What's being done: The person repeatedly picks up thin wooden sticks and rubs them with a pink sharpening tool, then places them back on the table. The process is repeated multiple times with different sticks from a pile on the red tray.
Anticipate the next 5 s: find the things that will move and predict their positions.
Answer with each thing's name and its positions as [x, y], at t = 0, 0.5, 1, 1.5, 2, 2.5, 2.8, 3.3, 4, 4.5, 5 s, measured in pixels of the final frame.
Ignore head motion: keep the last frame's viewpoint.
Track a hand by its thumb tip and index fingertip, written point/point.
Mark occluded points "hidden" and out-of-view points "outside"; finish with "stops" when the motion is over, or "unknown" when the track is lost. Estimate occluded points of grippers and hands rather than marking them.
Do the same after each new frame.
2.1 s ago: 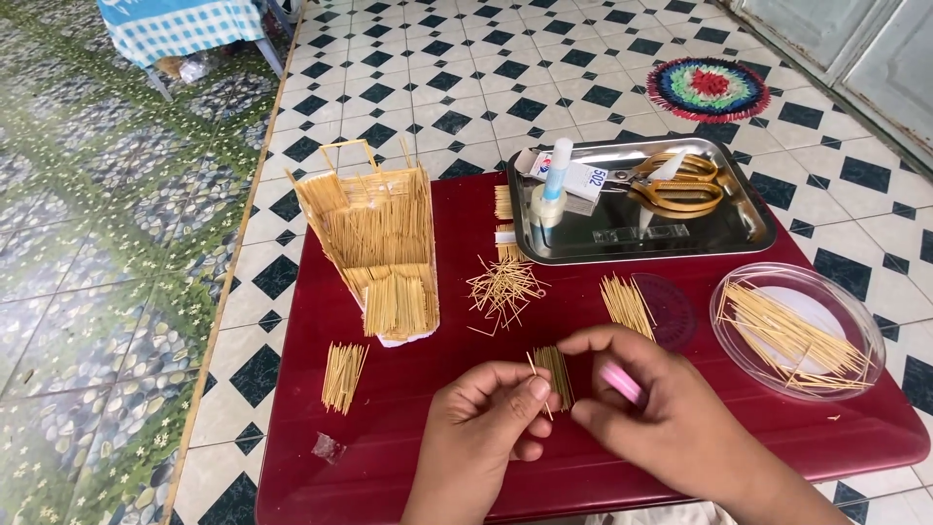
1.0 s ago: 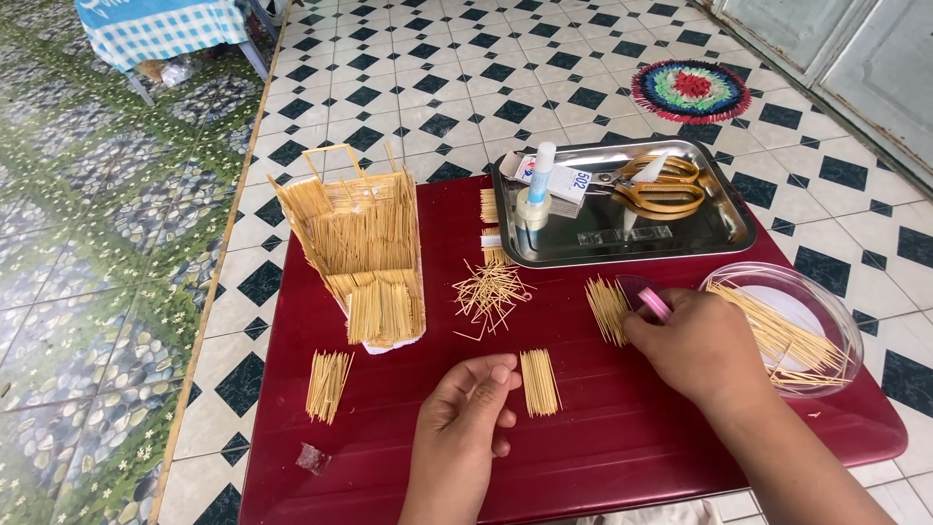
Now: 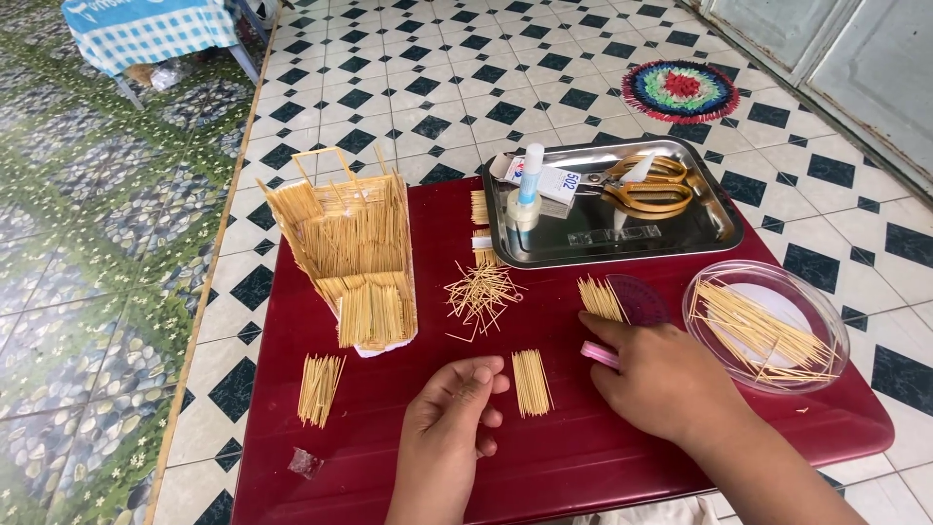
pink sharpening file: [601, 354] [606, 349] [783, 280] [769, 290] [793, 278] [695, 304] [588, 377] [564, 383] [564, 375] [580, 372] [572, 387]
thin wooden stick: hidden hidden hidden hidden hidden [640, 330] [530, 388] [529, 399] [530, 410] [533, 407] [526, 399]
left hand: [487, 368]/[503, 362] [486, 369]/[505, 362] [484, 370]/[502, 361] [482, 370]/[499, 361] [481, 369]/[499, 361] [504, 382]/[518, 368] [534, 400]/[541, 389] [539, 407]/[540, 396] [537, 414]/[546, 415] [535, 411]/[549, 413] [530, 407]/[537, 411]
right hand: [603, 366]/[582, 311] [608, 360]/[591, 307] [752, 287]/[773, 304] [749, 300]/[759, 317] [743, 286]/[766, 308] [659, 332]/[646, 339] [541, 398]/[545, 411] [559, 402]/[537, 379] [556, 397]/[549, 378] [563, 391]/[557, 375] [566, 401]/[547, 384]

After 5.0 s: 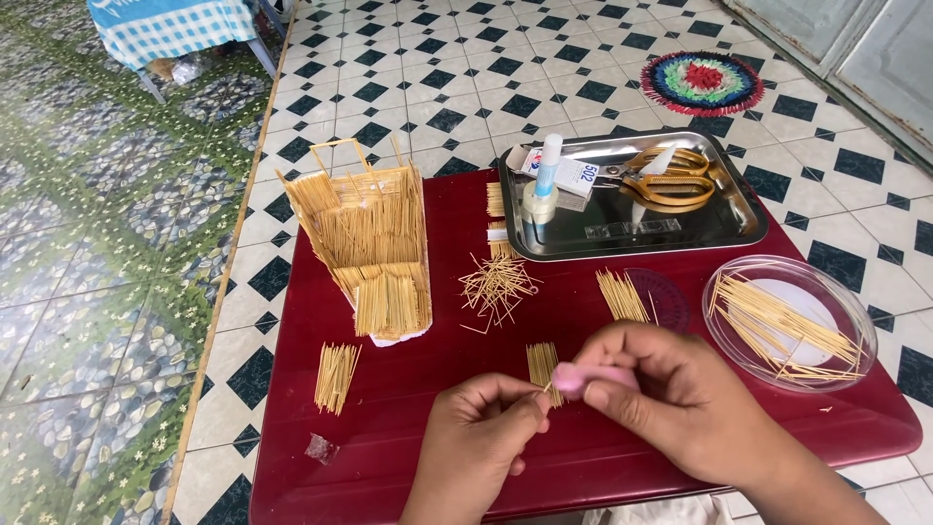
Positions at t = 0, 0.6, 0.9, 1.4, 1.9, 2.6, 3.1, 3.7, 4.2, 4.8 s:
pink sharpening file: [592, 379] [572, 404] [579, 392] [598, 358] [580, 379] [599, 393] [595, 394] stops
thin wooden stick: [544, 391] [534, 402] [556, 419] [554, 408] [552, 416] [555, 402] stops
left hand: [547, 399]/[555, 403] [552, 392]/[547, 403] [568, 415]/[566, 420] [561, 410]/[567, 416] [558, 409]/[570, 414] [560, 401]/[567, 407] [564, 404]/[568, 415] [565, 406]/[564, 418] [572, 400]/[558, 423] [562, 402]/[562, 419]
right hand: [586, 393]/[566, 375] [563, 418]/[548, 405] [571, 407]/[554, 388] [579, 383]/[569, 361] [573, 389]/[560, 372] [558, 456]/[539, 354] stops

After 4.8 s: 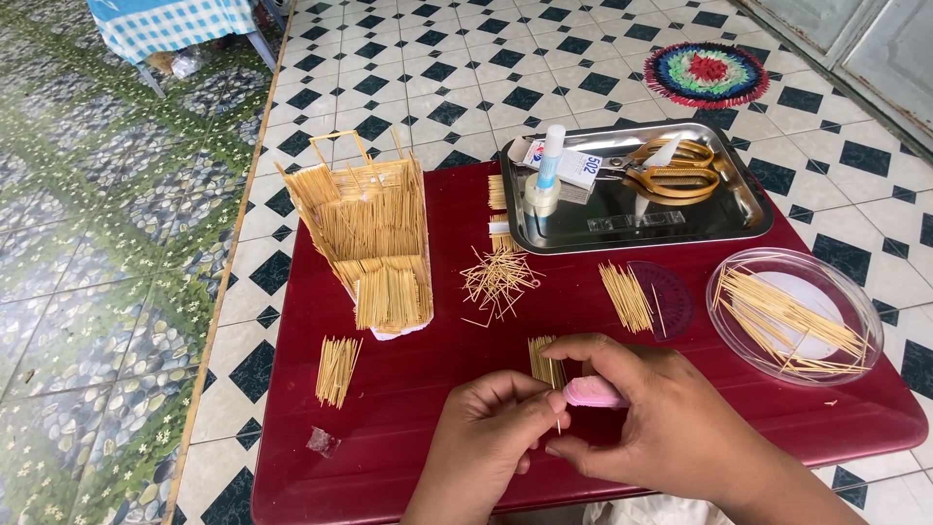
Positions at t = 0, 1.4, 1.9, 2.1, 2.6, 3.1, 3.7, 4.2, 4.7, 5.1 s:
pink sharpening file: [593, 392] [735, 275] [784, 315] [781, 312] [709, 298] [598, 373] [587, 374] [604, 354] [591, 359] [599, 350]
thin wooden stick: hidden hidden hidden hidden [658, 290] [543, 370] [559, 401] [553, 395] [554, 399] [556, 386]
left hand: [564, 395]/[564, 411] [525, 386]/[534, 370] [515, 374]/[529, 361] [515, 375]/[529, 362] [540, 379]/[552, 364] [553, 380]/[562, 384] [568, 403]/[566, 403] [561, 397]/[569, 406] [558, 398]/[570, 405] [561, 403]/[563, 407]
right hand: [556, 452]/[544, 352] [712, 301]/[713, 293] [760, 342]/[793, 338] [758, 327]/[790, 344] [676, 321]/[674, 339] [574, 387]/[578, 397] [581, 392]/[565, 365] [591, 372]/[577, 353] [576, 376]/[563, 362] [583, 369]/[573, 354]

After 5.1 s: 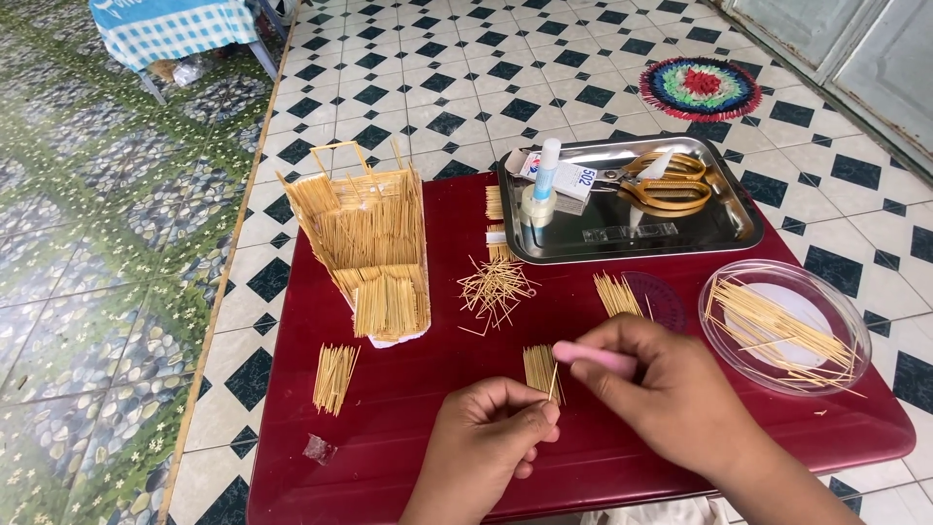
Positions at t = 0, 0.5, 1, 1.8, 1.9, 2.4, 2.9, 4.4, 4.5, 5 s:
pink sharpening file: [593, 359] [573, 389] [573, 391] [577, 380] [591, 355] [600, 340] [608, 389] [595, 410] stops
thin wooden stick: [551, 394] [542, 397] [550, 415] [549, 416] [550, 410] [551, 407] [547, 402] [553, 402] stops
right hand: [578, 377]/[568, 362] [567, 402]/[545, 388] [562, 405]/[544, 393] [566, 397]/[555, 381] [575, 376]/[569, 357] [598, 352]/[578, 333] [559, 440]/[556, 345] [555, 457]/[536, 360] stops

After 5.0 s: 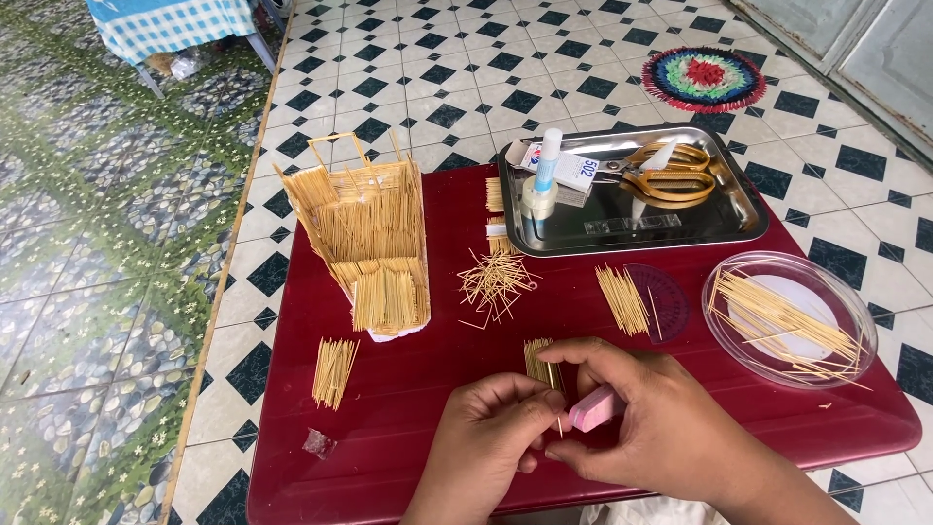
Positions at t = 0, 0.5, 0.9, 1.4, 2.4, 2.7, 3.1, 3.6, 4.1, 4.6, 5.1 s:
pink sharpening file: [595, 408] [595, 406] [591, 408] [593, 409] [590, 408] [589, 409] [590, 406] [595, 401] [596, 410] [672, 315] [685, 303]
thin wooden stick: [555, 400] [552, 401] [553, 399] [556, 400] [553, 398] [554, 399] [554, 397] [552, 394] [533, 373] hidden hidden
left hand: [564, 403]/[569, 414] [553, 397]/[560, 412] [557, 399]/[562, 413] [567, 404]/[567, 410] [559, 396]/[570, 404] [558, 396]/[570, 405] [556, 396]/[569, 403] [555, 392]/[563, 396] [541, 375]/[543, 381] [529, 363]/[538, 360] [525, 362]/[536, 362]
right hand: [555, 455]/[536, 358] [557, 451]/[541, 359] [557, 450]/[541, 360] [557, 453]/[538, 362] [555, 452]/[538, 361] [555, 452]/[537, 360] [555, 451]/[538, 354] [553, 448]/[544, 354] [559, 413]/[565, 403] [650, 318]/[662, 332] [674, 305]/[677, 301]

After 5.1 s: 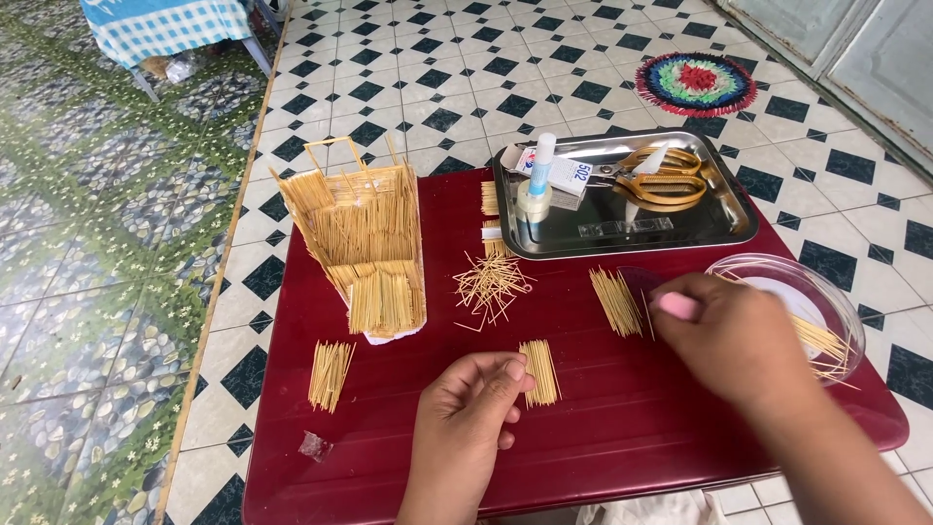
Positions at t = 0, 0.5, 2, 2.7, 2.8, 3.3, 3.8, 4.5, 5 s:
pink sharpening file: [676, 305] [774, 293] [600, 367] [572, 386] [568, 378] [577, 359] [585, 331] [568, 370] [580, 366]
thin wooden stick: hidden hidden [534, 383] [550, 393] [547, 394] [546, 398] [546, 397] [541, 404] [552, 413]
left hand: [519, 364]/[530, 364] [513, 365]/[527, 363] [539, 392]/[547, 376] [551, 407]/[558, 408] [551, 410]/[560, 409] [548, 405]/[557, 411] [547, 404]/[555, 412] [545, 389]/[553, 403] [558, 415]/[565, 411]
right hand: [666, 307]/[669, 303] [759, 283]/[768, 293] [594, 360]/[589, 377] [581, 393]/[584, 416] [571, 390]/[578, 417] [576, 370]/[604, 407] [579, 355]/[582, 383] [570, 386]/[576, 421] [572, 384]/[574, 413]

